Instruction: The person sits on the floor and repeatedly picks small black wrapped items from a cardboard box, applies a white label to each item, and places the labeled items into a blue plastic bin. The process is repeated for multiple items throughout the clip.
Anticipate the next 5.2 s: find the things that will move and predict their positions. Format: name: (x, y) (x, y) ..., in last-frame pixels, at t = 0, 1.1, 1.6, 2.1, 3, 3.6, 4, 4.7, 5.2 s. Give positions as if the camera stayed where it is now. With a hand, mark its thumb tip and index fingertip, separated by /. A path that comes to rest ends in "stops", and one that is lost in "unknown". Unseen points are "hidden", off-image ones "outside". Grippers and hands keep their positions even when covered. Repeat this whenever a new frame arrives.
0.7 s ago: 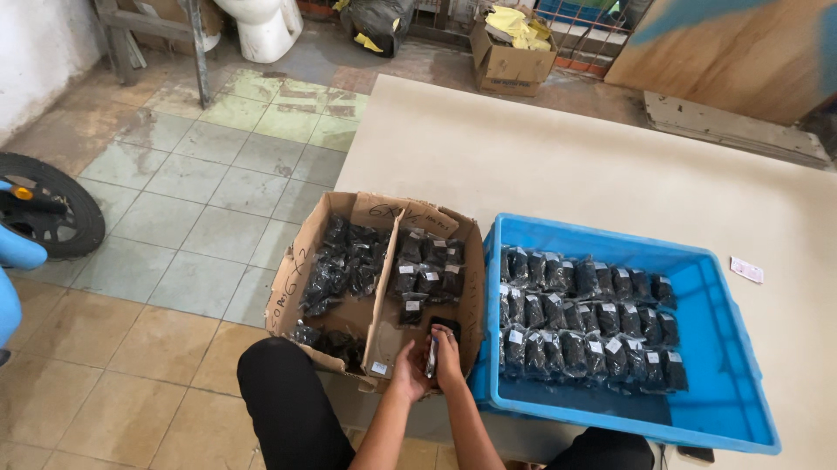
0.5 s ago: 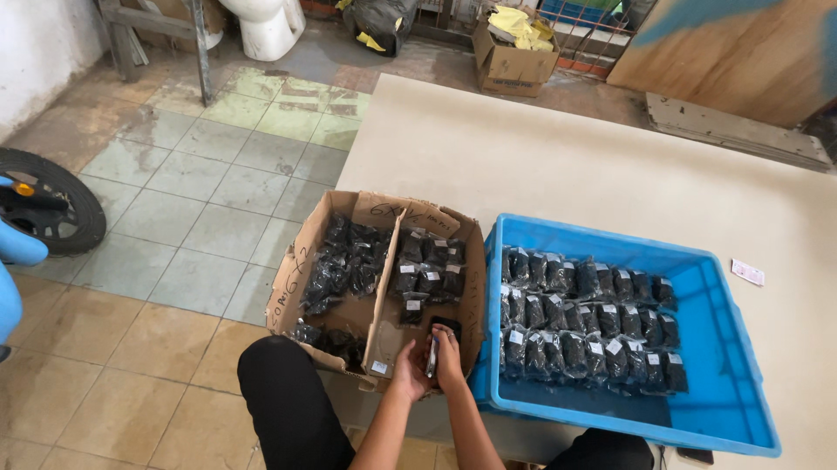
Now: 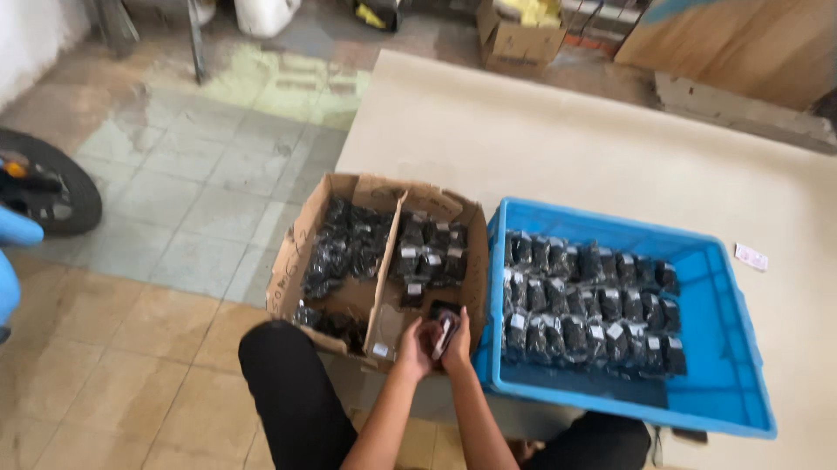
small blue and silver stapler: (442, 338) (438, 313) (439, 317) (442, 310) (447, 301) stops
left hand: (424, 315)/(443, 324) (434, 312)/(438, 309) (438, 318)/(442, 321) (440, 337)/(436, 322) (445, 308)/(445, 301) (443, 318)/(443, 308) stops
right hand: (444, 306)/(435, 312) (436, 300)/(436, 296) (433, 308)/(436, 299) (438, 309)/(439, 303) (438, 311)/(455, 303) (438, 315)/(453, 307) (439, 316)/(454, 309) stops

